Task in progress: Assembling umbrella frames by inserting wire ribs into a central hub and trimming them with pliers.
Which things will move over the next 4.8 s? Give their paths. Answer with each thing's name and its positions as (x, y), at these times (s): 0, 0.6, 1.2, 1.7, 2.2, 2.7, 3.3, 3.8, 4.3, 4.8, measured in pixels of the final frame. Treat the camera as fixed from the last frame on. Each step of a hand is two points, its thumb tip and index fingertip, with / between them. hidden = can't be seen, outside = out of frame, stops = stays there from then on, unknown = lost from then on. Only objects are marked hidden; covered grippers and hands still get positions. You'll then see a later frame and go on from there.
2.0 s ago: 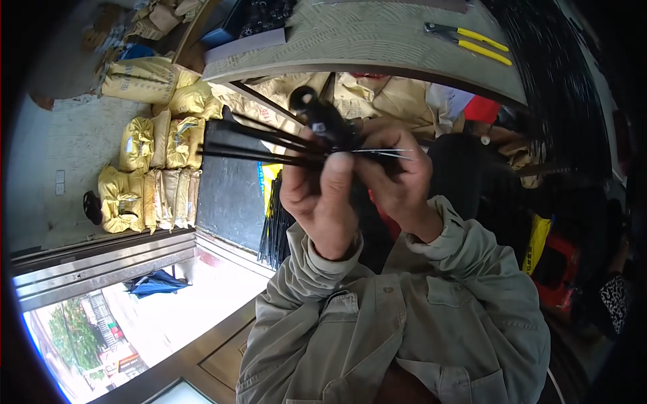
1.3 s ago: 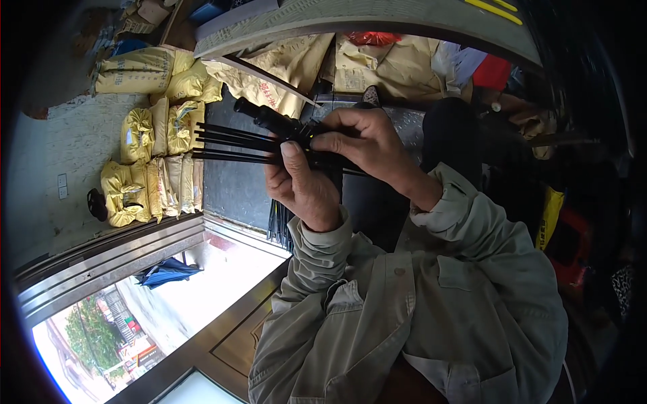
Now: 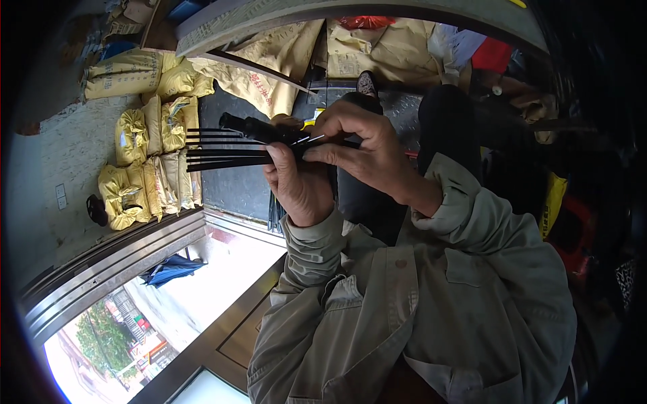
black umbrella rib bundle with runner: (283, 144) (284, 157) (299, 172) (332, 123) (361, 136) (373, 140) (381, 180) (376, 213) (363, 211) (368, 180)
yellow-handled cutting pliers: (518, 3) (518, 3) (518, 3) (518, 3) (483, 14) (454, 121) (464, 186) (460, 215) (468, 213) (461, 147)
left hand: (263, 154)/(284, 121) (270, 171)/(292, 130) (286, 192)/(318, 144) (371, 121)/(349, 106) (389, 142)/(380, 134) (391, 150)/(382, 127) (396, 174)/(386, 140) (405, 244)/(426, 182) (394, 238)/(413, 174) (419, 213)/(408, 145)
right hand: (311, 157)/(319, 143) (315, 167)/(320, 158) (330, 177)/(320, 129) outside (477, 48)/(471, 46) (477, 82)/(471, 82) (495, 198)/(483, 173) (486, 225)/(470, 182) (492, 249)/(461, 194) (490, 148)/(472, 122)

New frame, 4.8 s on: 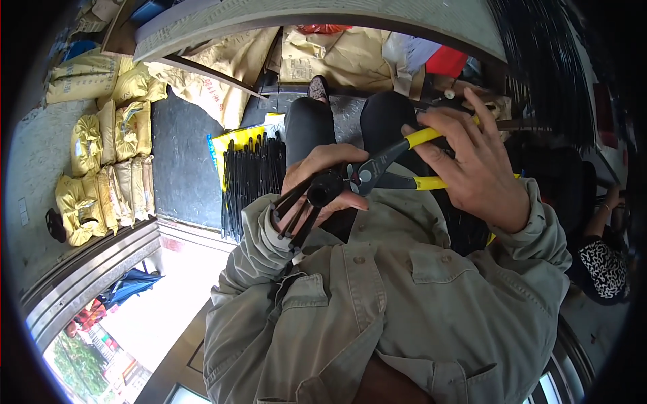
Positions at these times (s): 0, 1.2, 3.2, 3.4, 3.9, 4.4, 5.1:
black umbrella rib bundle with runner: (319, 192) (268, 176) (321, 142) (297, 134) (255, 136) (227, 135) (233, 143)
yellow-handled cutting pliers: (409, 162) (363, 141) (370, 213) (338, 236) (270, 247) (276, 126) (308, 61)
left hand: (369, 221)/(358, 157) (313, 165)/(244, 100) (313, 169)/(332, 150) (287, 154)/(320, 154) (245, 144)/(277, 160) (202, 143)/(256, 108) (210, 143)/(250, 113)
right hand: (439, 157)/(422, 133) (363, 106)/(349, 88) (420, 204)/(418, 204) (402, 211)/(398, 226) (345, 214)/(338, 205) (355, 141)/(357, 125) (342, 94)/(351, 85)

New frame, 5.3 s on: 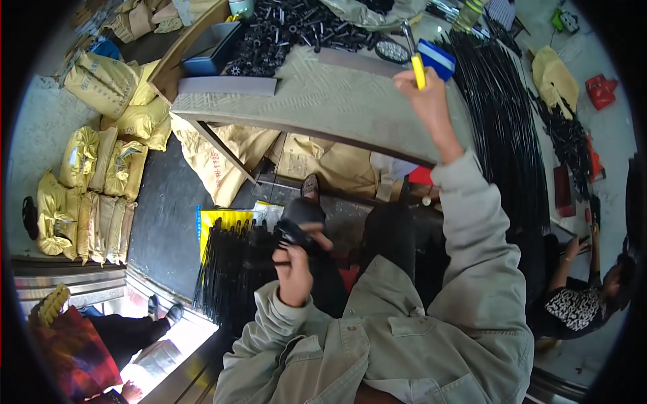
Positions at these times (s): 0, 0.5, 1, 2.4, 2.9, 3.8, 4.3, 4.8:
black umbrella rib bundle with runner: (290, 237) (315, 207) (317, 213) (366, 284) (370, 290) (303, 285) (303, 287) (313, 300)
yellow-handled cutting pliers: (417, 63) (399, 39) (403, 31) (418, 243) (422, 247) (376, 264) (373, 266) (393, 287)
left hand: (291, 244)/(312, 227) (320, 216)/(321, 205) (325, 226)/(323, 217) (365, 301)/(366, 276) (367, 305)/(367, 280) (303, 299)/(327, 266) (317, 301)/(330, 263) (316, 318)/(341, 278)
right hand: (396, 85)/(399, 83) (394, 48)/(403, 45) (401, 39)/(410, 35) (380, 265)/(376, 252) (376, 273)/(375, 262) (392, 257)/(389, 250) (390, 266)/(384, 256) (414, 301)/(399, 296)

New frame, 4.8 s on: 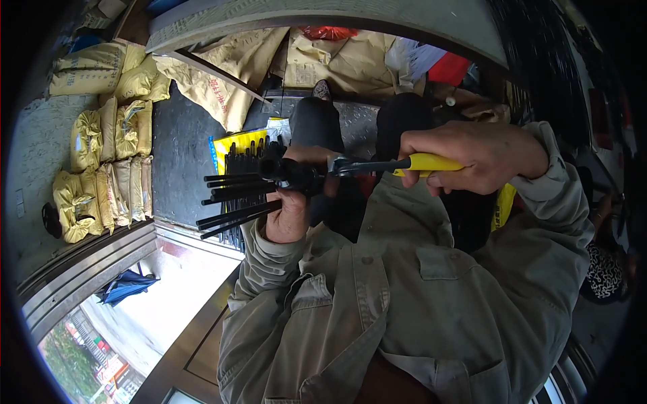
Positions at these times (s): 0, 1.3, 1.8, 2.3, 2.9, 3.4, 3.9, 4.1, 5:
black umbrella rib bundle with runner: (288, 180) (476, 64) (349, 103) (366, 85) (289, 78) (280, 65) (344, 8) (383, 15) (386, 23)
yellow-handled cutting pliers: (404, 165) outside stops
left hand: (284, 199)/(333, 154) (334, 89)/(337, 90) (360, 93)/(347, 67) (348, 74)/(353, 73) (306, 83)/(310, 67) (297, 68)/(301, 51) (372, 18)/outside (409, 26)/outside (393, 37)/(376, 5)
right hand: (435, 188)/(413, 178) (445, 56)/(421, 51) (336, 125)/(336, 109) (380, 73)/(383, 64) outside outside outside outside (406, 17)/outside

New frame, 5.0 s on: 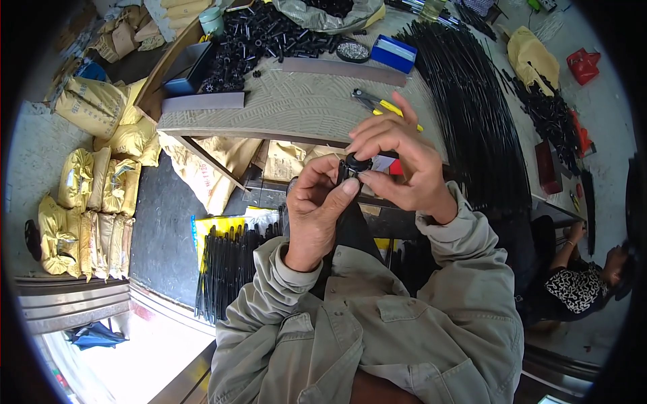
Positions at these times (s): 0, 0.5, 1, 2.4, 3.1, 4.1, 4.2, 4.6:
black umbrella rib bundle with runner: (349, 182) (345, 199) (344, 194) (323, 232) (308, 245) (316, 229) (311, 222) (309, 249)
small black notched plastic hub: (357, 163) (345, 183) (344, 180) (321, 221) (306, 237) (292, 221) (290, 215) (282, 248)
right hand: (362, 176)/(365, 161) (359, 188)/(360, 176) (355, 185)/(359, 175) (331, 243)/(336, 225) (311, 266)/(324, 240) (303, 237)/(315, 218) (301, 232)/(309, 209) (309, 250)/(309, 232)

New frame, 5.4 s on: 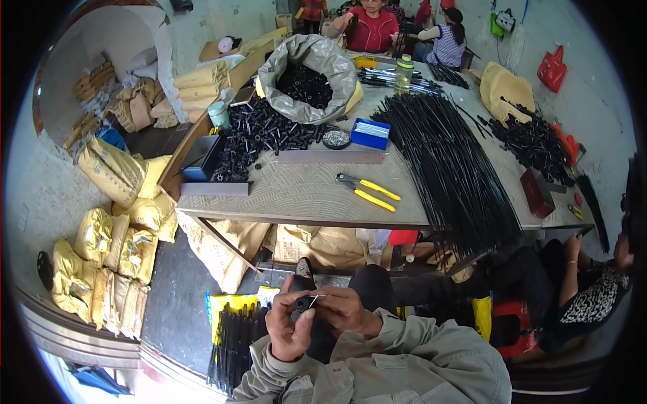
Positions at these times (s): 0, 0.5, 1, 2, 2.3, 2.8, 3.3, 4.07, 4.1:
black umbrella rib bundle with runner: (315, 306) (327, 312) (294, 302) (287, 307) (290, 303) (313, 326) (317, 319) stops
yellow-handled cutting pliers: (368, 190) (368, 190) (368, 190) (339, 279) (341, 283) (358, 317) (365, 302) stops
small black notched plastic hub: (302, 304) (317, 310) (287, 295) (283, 301) (285, 297) (307, 324) (311, 318) (318, 316) (318, 315)
left hand: (310, 311)/(301, 296) (332, 315)/(323, 302) (290, 304)/(302, 293) (272, 308)/(300, 298) (277, 304)/(298, 292) (330, 344)/(324, 307) (341, 337)/(328, 297) (340, 343)/(340, 306) (341, 339)/(338, 303)
right hand: (317, 308)/(310, 298) (326, 312)/(318, 301) (361, 207)/(373, 199) (342, 251)/(333, 247) (347, 263)/(340, 258) (382, 323)/(370, 306) (382, 298)/(372, 281) (389, 322)/(372, 305) (386, 316)/(370, 300)

